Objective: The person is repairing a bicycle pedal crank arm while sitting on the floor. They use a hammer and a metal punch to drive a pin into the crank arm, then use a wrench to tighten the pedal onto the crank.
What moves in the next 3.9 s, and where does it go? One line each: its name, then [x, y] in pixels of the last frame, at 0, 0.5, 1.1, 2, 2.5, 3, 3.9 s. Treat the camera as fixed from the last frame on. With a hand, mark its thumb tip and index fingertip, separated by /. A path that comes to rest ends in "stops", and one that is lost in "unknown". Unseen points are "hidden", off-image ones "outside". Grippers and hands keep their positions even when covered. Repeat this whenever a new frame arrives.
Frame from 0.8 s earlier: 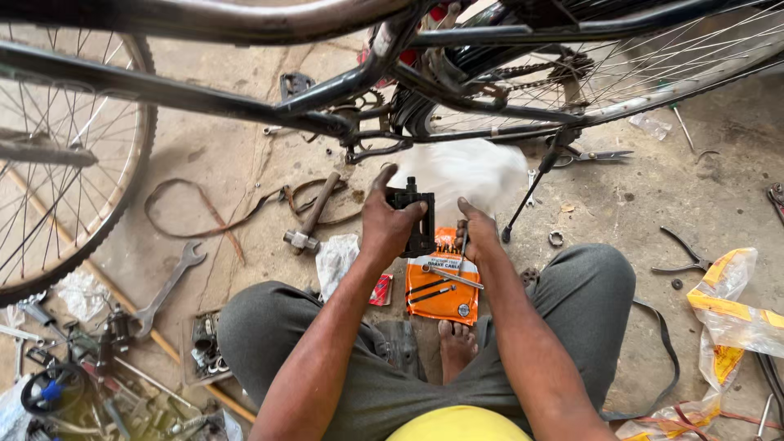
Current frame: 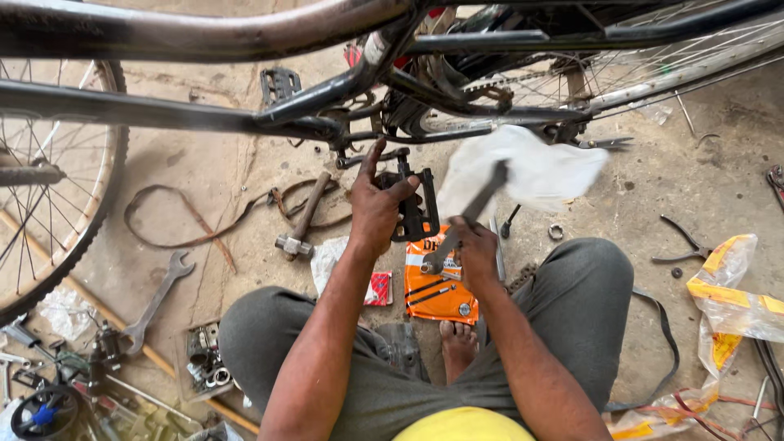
black bicycle pedal: [413, 205] [417, 204] [416, 204] [419, 203] [418, 202] [417, 202] [429, 198]
long open-end wrench: [472, 213] [505, 207] [503, 158] [505, 154] [323, 181] [505, 160] [332, 174]
large white plastic bag: [524, 169] [605, 205] [569, 219] stops
left hand: [415, 183]/[382, 142] [421, 181]/[395, 138] [416, 182]/[395, 143] [420, 179]/[403, 142] [402, 173]/[406, 160] [423, 179]/[401, 140] [417, 188]/[398, 152]
right hand: [461, 216]/[453, 218] [482, 206]/[476, 202] [528, 138]/[497, 148] [485, 145]/[470, 149] [348, 177]/[358, 168] [501, 150]/[483, 152] [354, 168]/[359, 161]

